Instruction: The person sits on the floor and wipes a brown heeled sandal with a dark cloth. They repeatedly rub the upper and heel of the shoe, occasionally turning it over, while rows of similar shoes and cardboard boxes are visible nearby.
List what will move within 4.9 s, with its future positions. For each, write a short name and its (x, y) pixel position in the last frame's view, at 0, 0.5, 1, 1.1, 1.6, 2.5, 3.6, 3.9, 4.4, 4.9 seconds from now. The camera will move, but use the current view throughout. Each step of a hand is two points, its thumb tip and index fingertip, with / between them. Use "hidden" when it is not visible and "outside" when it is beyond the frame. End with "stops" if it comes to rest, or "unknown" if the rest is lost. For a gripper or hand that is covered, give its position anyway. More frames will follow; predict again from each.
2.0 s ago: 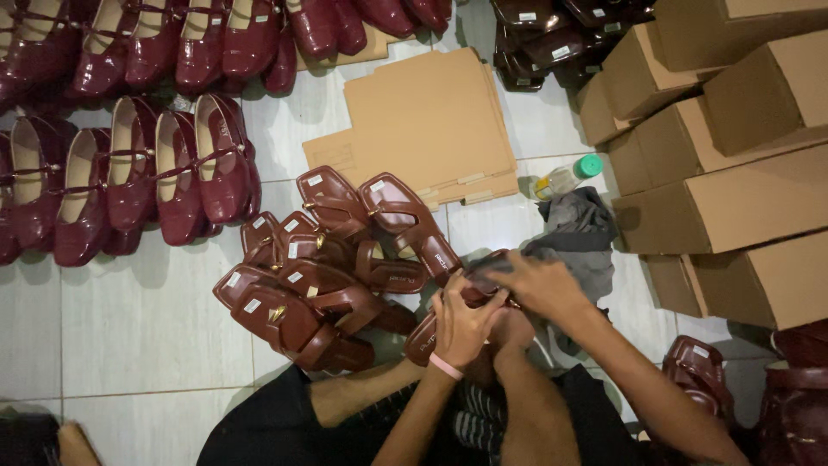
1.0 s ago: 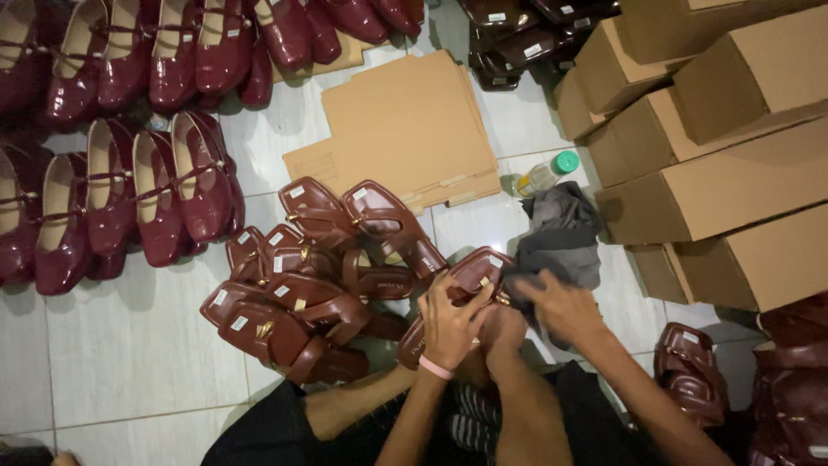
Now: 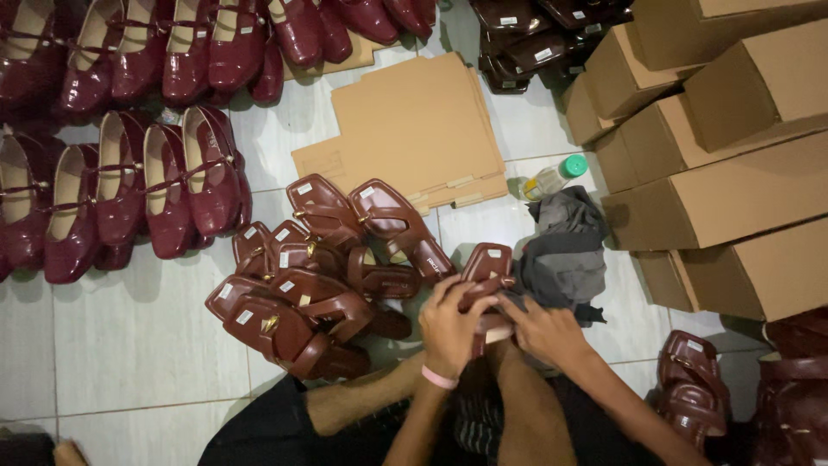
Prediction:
brown sandal with gold ornament: (481, 300) (481, 307) (491, 316) (493, 319) (490, 317) (342, 366) (372, 338) stops
brown sandal with gold ornament: (401, 233) (401, 233) (401, 233) (401, 233) (401, 233) (401, 233) (401, 233) (406, 238) (373, 228) (436, 271)
dark grey cloth: (561, 261) (559, 259) (566, 261) (566, 254) (566, 254) (562, 263) (550, 290) (558, 278) (564, 278) (553, 270)
clear plastic bottle with green cap: (552, 179) (552, 179) (552, 179) (552, 179) (552, 179) (552, 179) (561, 219) (627, 246) (653, 268) (560, 192)
left hand: (488, 297)/(468, 284) (480, 299)/(464, 292) (479, 323)/(457, 293) (483, 329)/(468, 290) (477, 325)/(457, 293) (352, 346)/(327, 316) (375, 300)/(343, 273) (401, 260)/(388, 245) (345, 269)/(293, 247) (372, 295)/(388, 258)
right hand: (520, 329)/(501, 300) (514, 325)/(495, 298) (548, 312)/(551, 303) (541, 313)/(540, 298) (534, 288)/(544, 273) (591, 221)/(598, 213) (608, 202)/(649, 198) (633, 227)/(611, 224) (635, 239)/(624, 238) (588, 191)/(624, 178)

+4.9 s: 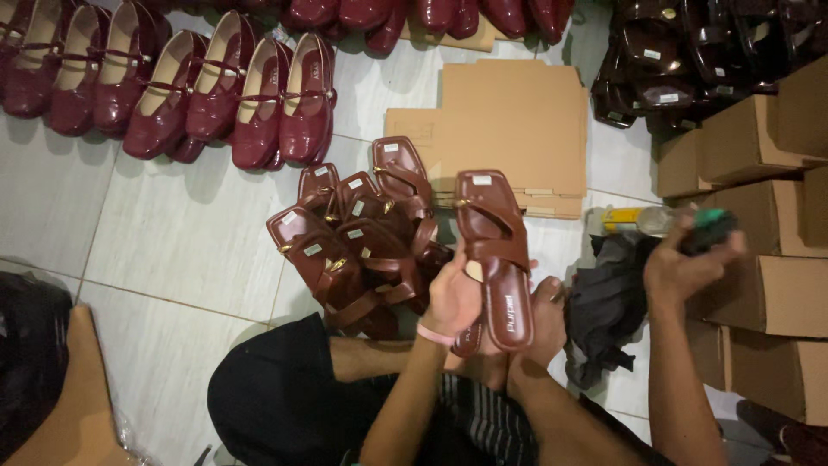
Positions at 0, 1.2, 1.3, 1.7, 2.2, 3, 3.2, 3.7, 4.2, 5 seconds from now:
brown sandal with gold ornament: (495, 259) (502, 269) (505, 271) (506, 267) (503, 269) (501, 271) (507, 273) (507, 275) (501, 272) (509, 293)
left hand: (460, 255)/(484, 226) (477, 257)/(518, 252) (480, 256)/(509, 247) (486, 255)/(520, 251) (480, 257)/(514, 250) (482, 269)/(523, 260) (485, 270)/(529, 276) (480, 275)/(529, 267) (464, 264)/(494, 251) (468, 250)/(544, 267)
right hand: (682, 231)/(725, 230) (529, 321)/(521, 297) (528, 328)/(517, 306) (531, 317)/(521, 294) (526, 319)/(520, 295) (532, 316)/(532, 300) (518, 311)/(527, 309) (523, 315)/(523, 304) (535, 339)/(514, 306) (548, 310)/(553, 299)

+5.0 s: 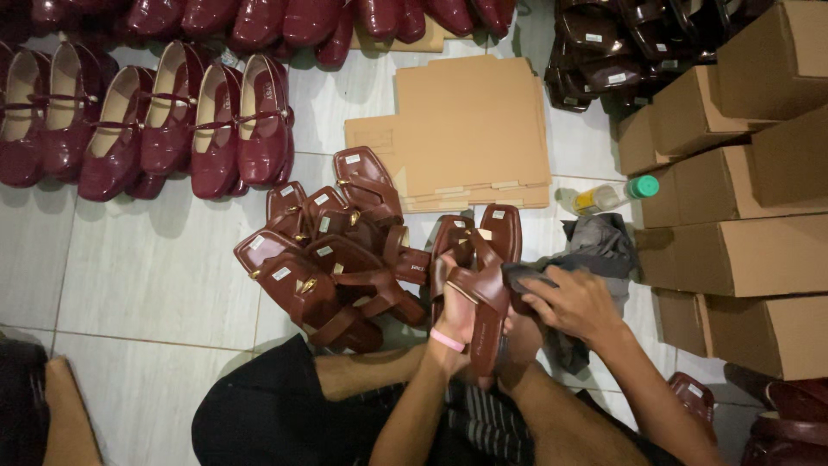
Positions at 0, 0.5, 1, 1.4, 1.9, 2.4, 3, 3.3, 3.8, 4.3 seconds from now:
brown sandal with gold ornament: (490, 290) (496, 292) (509, 297) (499, 297) (509, 300) (487, 267) (505, 278) (468, 261) stops
left hand: (437, 255)/(513, 263) (440, 255)/(517, 272) (464, 277)/(519, 289) (445, 276)/(505, 273) (461, 273)/(519, 290) (484, 275)/(472, 236) (520, 328)/(489, 244) (486, 296)/(508, 266) (465, 278)/(491, 257) (444, 284)/(491, 264)
right hand: (525, 305)/(528, 293) (534, 325)/(544, 317) (533, 293)/(541, 280) (536, 323)/(540, 306) (534, 319)/(540, 309) (541, 319)/(547, 310) (552, 290)/(556, 279) (560, 302)/(564, 292) (525, 347)/(528, 336) (503, 349)/(505, 333)

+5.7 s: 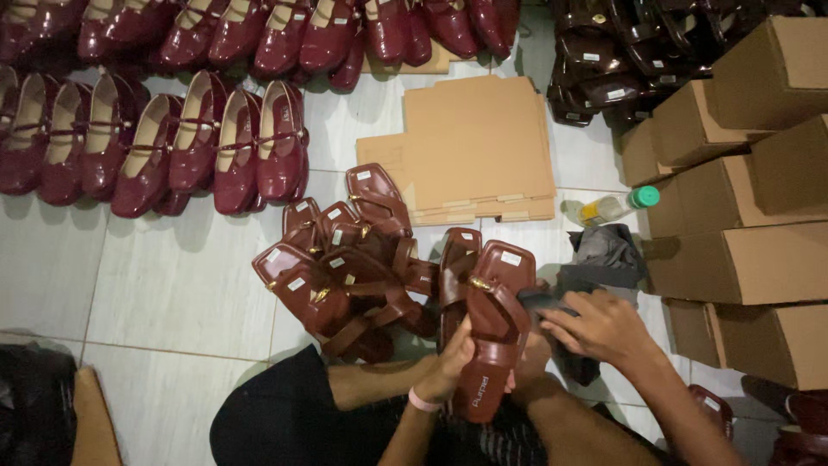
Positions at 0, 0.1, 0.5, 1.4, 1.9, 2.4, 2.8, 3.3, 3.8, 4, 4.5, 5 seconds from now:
clear plastic bottle with green cap: (615, 206) (615, 206) (614, 211) (656, 234) (625, 216) (603, 169) (577, 158) (633, 176) (644, 186) stops
left hand: (467, 341)/(496, 303) (468, 340)/(499, 304) (481, 350)/(509, 314) (490, 352)/(503, 297) (529, 314)/(511, 273) (516, 313)/(516, 291) (523, 334)/(515, 303) (523, 329)/(518, 297) (524, 311)/(513, 283) (524, 311)/(515, 290) (525, 313)/(513, 287) (518, 313)/(508, 283)
right hand: (555, 322)/(557, 309) (581, 286)/(594, 284) (622, 214)/(648, 206) (707, 242)/(696, 240) (652, 226)/(675, 222) (581, 279)/(604, 258) (574, 187)/(620, 154) (600, 188)/(659, 183) (594, 271)/(601, 264) (561, 327)/(543, 304) (557, 318)/(536, 291) (555, 322)/(532, 300)

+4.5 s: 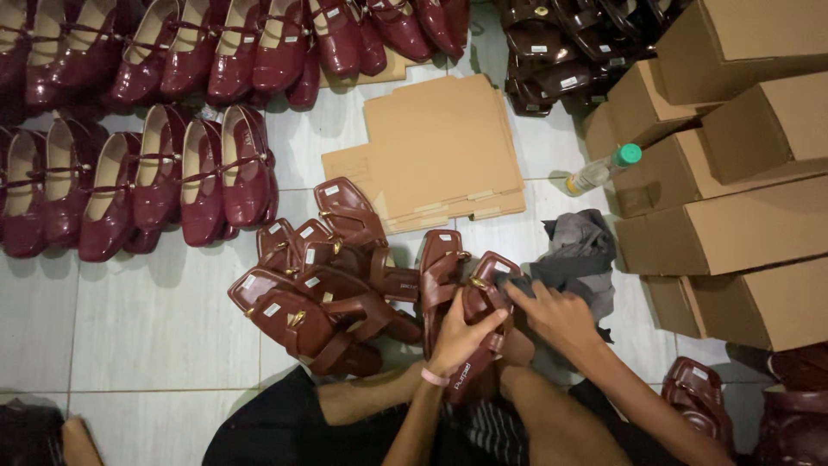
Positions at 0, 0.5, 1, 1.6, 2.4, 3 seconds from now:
dark grey cloth: (572, 269) (573, 271) (571, 269) (572, 270) (575, 272) (571, 319)
left hand: (501, 311)/(488, 286) (493, 312)/(482, 283) (499, 320)/(486, 291) (501, 325)/(483, 292) (504, 325)/(484, 290) (448, 279)/(404, 253)
right hand: (536, 311)/(512, 287) (534, 316)/(508, 297) (534, 311)/(512, 298) (523, 296)/(501, 278) (527, 293)/(498, 271) (561, 240)/(571, 225)

